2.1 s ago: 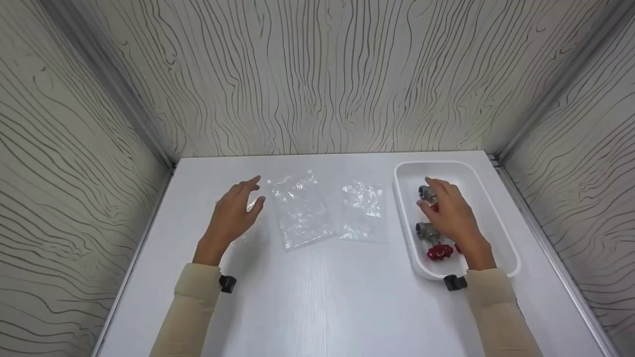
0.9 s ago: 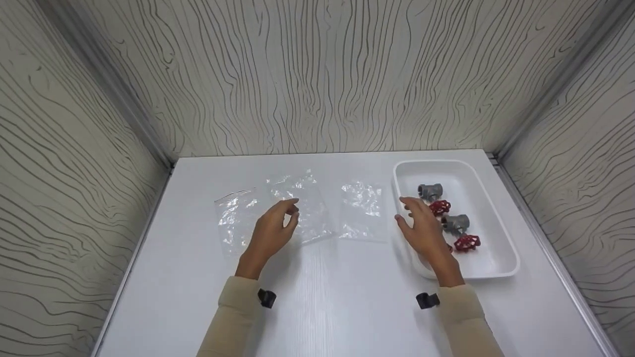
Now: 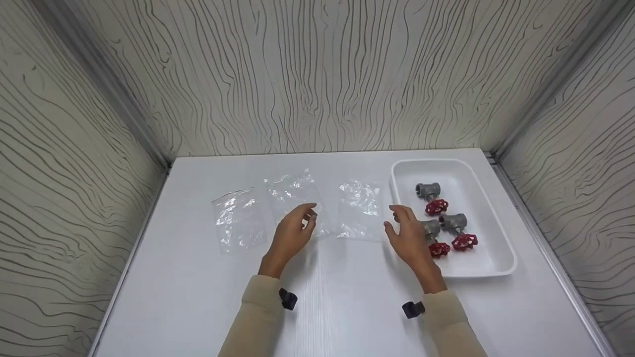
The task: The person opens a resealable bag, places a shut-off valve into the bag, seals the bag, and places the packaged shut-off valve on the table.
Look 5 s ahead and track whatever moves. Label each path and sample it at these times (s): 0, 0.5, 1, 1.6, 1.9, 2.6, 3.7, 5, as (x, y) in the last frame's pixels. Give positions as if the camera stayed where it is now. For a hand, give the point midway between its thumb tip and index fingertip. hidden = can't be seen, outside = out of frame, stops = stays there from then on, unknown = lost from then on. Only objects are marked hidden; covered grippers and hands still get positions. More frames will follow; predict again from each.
clear resealable plastic bag: (359, 210) (359, 210) (359, 210) (359, 212) (358, 215) (360, 217) (353, 216) (344, 220)
left hand: (323, 219) (335, 224) (340, 227) (344, 232) (344, 234) (338, 236) (335, 225) (331, 229)
right hand: (395, 223) (389, 226) (384, 230) (389, 234) (389, 234) (388, 236) (382, 233) (373, 234)

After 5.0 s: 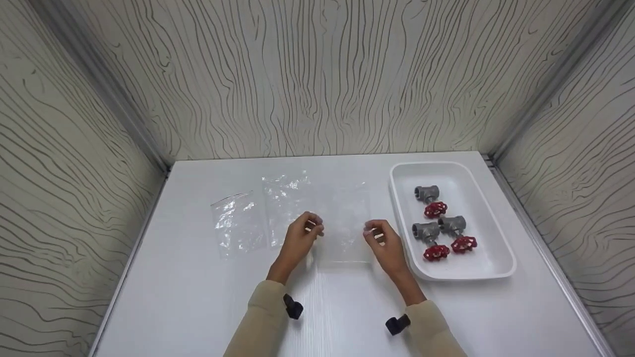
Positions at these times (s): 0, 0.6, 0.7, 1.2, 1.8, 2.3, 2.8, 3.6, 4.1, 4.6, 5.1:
clear resealable plastic bag: (343, 223) (345, 232) (345, 232) (347, 230) (352, 227) (345, 229) (342, 229) (343, 230) (342, 231) (344, 234) (343, 237)
left hand: (330, 232) (328, 235) (328, 234) (327, 229) (346, 224) (349, 221) (345, 223) (350, 230) (347, 234) (345, 236) (337, 234)
right hand: (373, 236) (378, 230) (378, 231) (379, 232) (371, 237) (361, 243) (351, 252) (354, 236) (356, 239) (359, 238) (364, 238)

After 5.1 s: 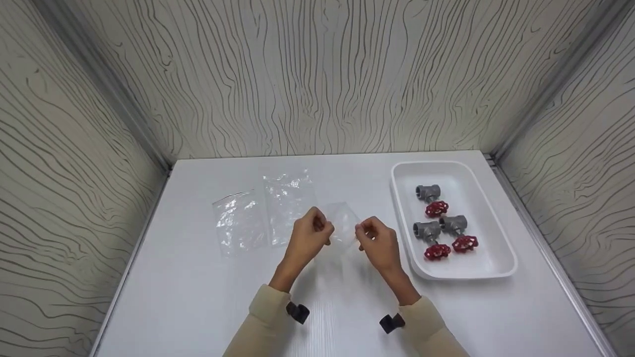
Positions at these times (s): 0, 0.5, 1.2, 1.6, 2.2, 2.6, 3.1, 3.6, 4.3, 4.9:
clear resealable plastic bag: (343, 236) (342, 240) (344, 244) (345, 245) (345, 245) (344, 247) (341, 248) stops
left hand: (337, 233) (331, 231) (342, 243) (343, 244) (343, 238) (341, 241) stops
right hand: (364, 237) (367, 237) (364, 238) (367, 237) (369, 233) (379, 225) (396, 212) (413, 203) (427, 198) (434, 199)

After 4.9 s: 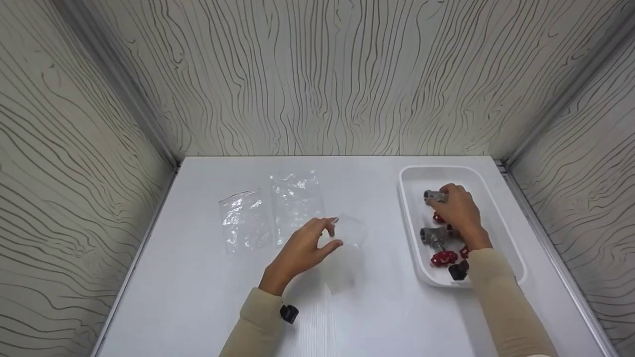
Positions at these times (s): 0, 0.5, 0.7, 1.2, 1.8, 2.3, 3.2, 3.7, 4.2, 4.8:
right hand: (442, 204) (445, 208) (446, 209) (447, 211) (451, 211) (452, 211) (450, 215) (454, 213) stops

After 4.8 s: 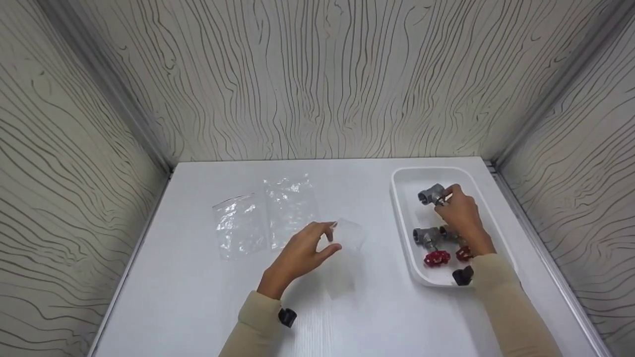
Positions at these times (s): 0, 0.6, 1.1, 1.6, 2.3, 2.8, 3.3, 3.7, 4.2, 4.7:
metal shut-off valve with red handwheel: (437, 199) (434, 198) (428, 198) (421, 198) (414, 201) (403, 207) (388, 215) (380, 220) (371, 228) (362, 236)
right hand: (448, 209) (445, 207) (439, 207) (432, 207) (426, 210) (414, 216) (401, 224) (392, 229) (382, 237) (374, 246)

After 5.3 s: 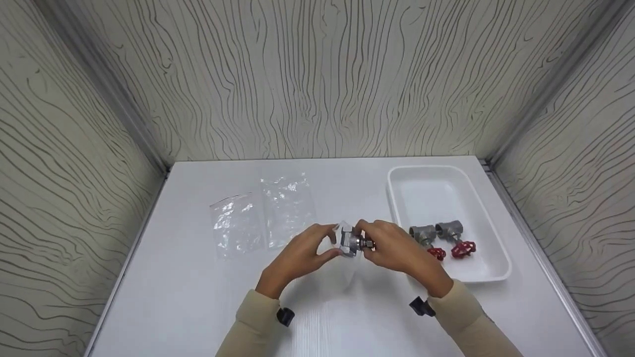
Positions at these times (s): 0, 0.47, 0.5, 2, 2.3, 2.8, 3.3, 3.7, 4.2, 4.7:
clear resealable plastic bag: (339, 260) (339, 264) (339, 264) (344, 268) (343, 270) (341, 270) (341, 270) (341, 270) (336, 270) (335, 273)
metal shut-off valve with red handwheel: (356, 243) (355, 247) (355, 247) (352, 258) (351, 260) (349, 260) (349, 261) (350, 261) (347, 263) (346, 265)
left hand: (348, 249) (353, 253) (353, 253) (357, 266) (356, 267) (352, 270) (353, 265) (355, 260) (348, 248) (348, 251)
right hand: (367, 251) (368, 261) (368, 262) (355, 270) (354, 271) (352, 269) (352, 266) (353, 268) stops

